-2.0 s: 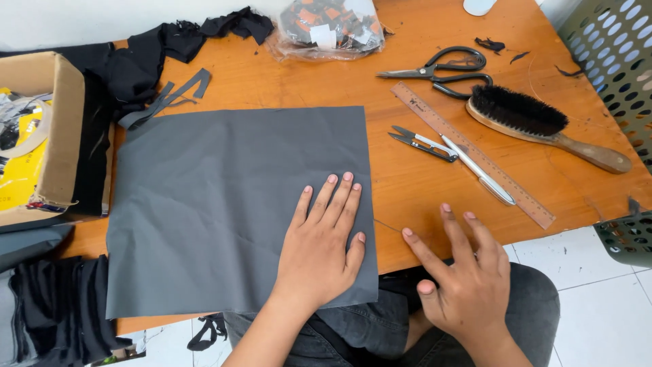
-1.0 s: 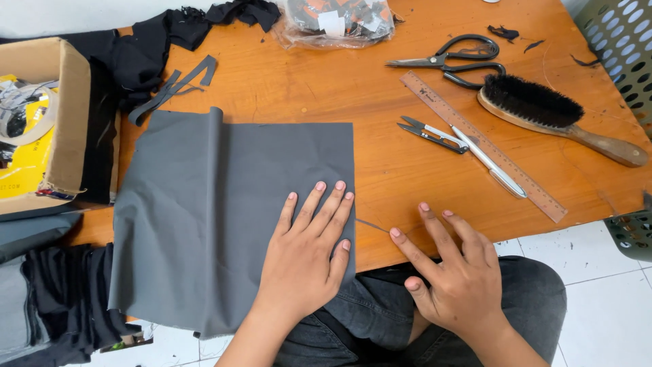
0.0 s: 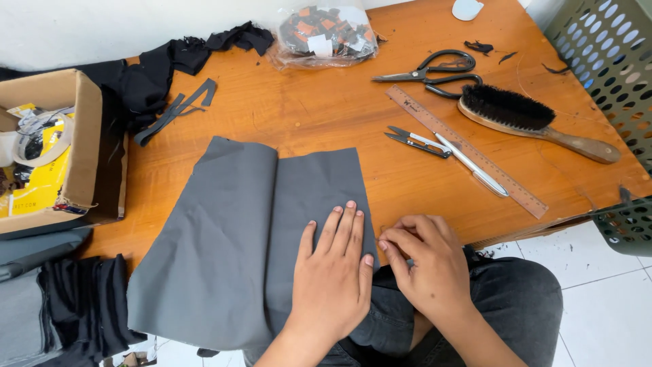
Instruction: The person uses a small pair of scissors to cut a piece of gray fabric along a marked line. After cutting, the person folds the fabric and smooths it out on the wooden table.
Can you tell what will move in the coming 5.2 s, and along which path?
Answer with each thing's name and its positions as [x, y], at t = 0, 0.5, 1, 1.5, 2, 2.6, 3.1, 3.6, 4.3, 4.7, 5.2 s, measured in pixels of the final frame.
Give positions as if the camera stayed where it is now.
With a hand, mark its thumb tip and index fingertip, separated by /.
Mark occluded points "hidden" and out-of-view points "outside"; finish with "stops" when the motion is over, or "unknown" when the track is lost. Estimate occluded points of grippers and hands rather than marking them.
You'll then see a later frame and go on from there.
gray fabric sheet: [259, 243] [258, 238] [257, 234] [256, 230] [233, 224] [219, 231] [205, 244] [193, 260] [222, 247] [231, 232] [210, 243]
left hand: [369, 257]/[359, 213] [359, 241]/[359, 195] [357, 243]/[360, 196] [367, 247]/[358, 193] [336, 255]/[335, 203] [313, 267]/[313, 213] [292, 285]/[292, 230] [261, 316]/[266, 255] [311, 247]/[310, 204] [324, 217]/[319, 175] [290, 246]/[287, 201]
right hand: [384, 241]/[382, 239] [399, 249]/[397, 257] [418, 296]/[418, 304] [385, 273]/[372, 242] [384, 262]/[373, 243] [352, 280]/[337, 237] [339, 266]/[319, 249] [361, 259]/[343, 246] [392, 261]/[404, 209] [351, 261]/[336, 216] [357, 245]/[341, 215]

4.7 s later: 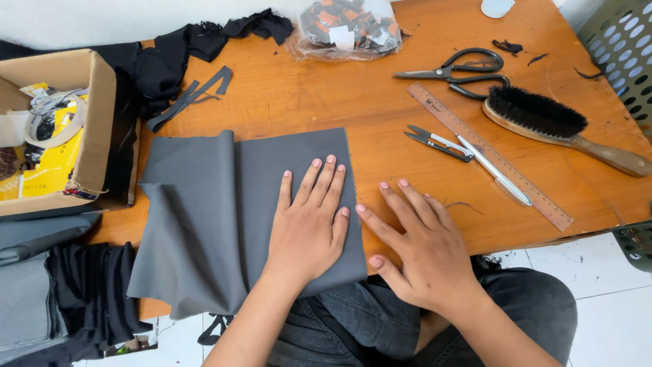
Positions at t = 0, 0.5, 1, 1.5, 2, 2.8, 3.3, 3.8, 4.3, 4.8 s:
gray fabric sheet: [250, 218] [229, 228] [203, 249] [216, 249] [210, 252] [183, 259] [265, 193] [265, 195] [264, 197] [256, 189]
left hand: [345, 209]/[342, 166] [309, 236]/[308, 191] [268, 276]/[273, 227] [305, 269]/[317, 227] [304, 252]/[310, 206] [256, 217]/[250, 175] [338, 114]/[331, 75] [358, 241]/[344, 188] [365, 256]/[363, 204] [355, 235]/[346, 186]
right hand: [371, 256]/[358, 208] [378, 239]/[362, 207] [401, 231]/[386, 205] [385, 244]/[388, 194] [353, 243]/[337, 213] [431, 271]/[424, 242] [611, 287]/[604, 280] unknown

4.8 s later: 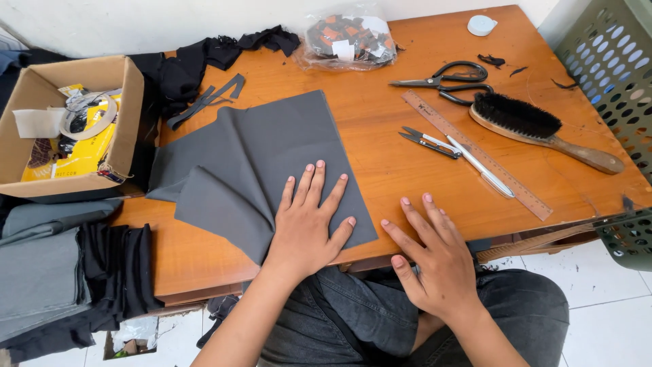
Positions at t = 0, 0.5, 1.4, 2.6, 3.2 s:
gray fabric sheet: [265, 177] [262, 176] [260, 182] [239, 210] [228, 232]
left hand: [353, 221]/[345, 176] [366, 237]/[342, 174] [360, 249]/[338, 183] [314, 229]/[298, 181] [294, 243]/[298, 215]
right hand: [394, 256]/[380, 225] [398, 253]/[380, 226] [401, 255]/[381, 227] [456, 232]/[446, 211] [464, 243]/[475, 215]

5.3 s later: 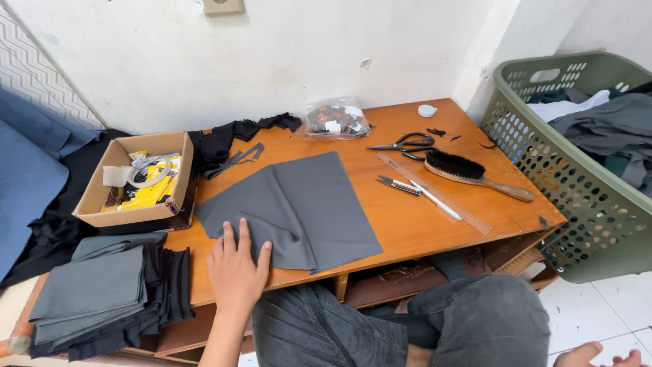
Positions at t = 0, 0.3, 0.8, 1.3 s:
gray fabric sheet: [291, 214] [288, 221] [273, 228] [273, 231]
left hand: [266, 245]/[244, 222] [249, 261]/[245, 246] [204, 289]/[186, 274] [200, 315]/[176, 297]

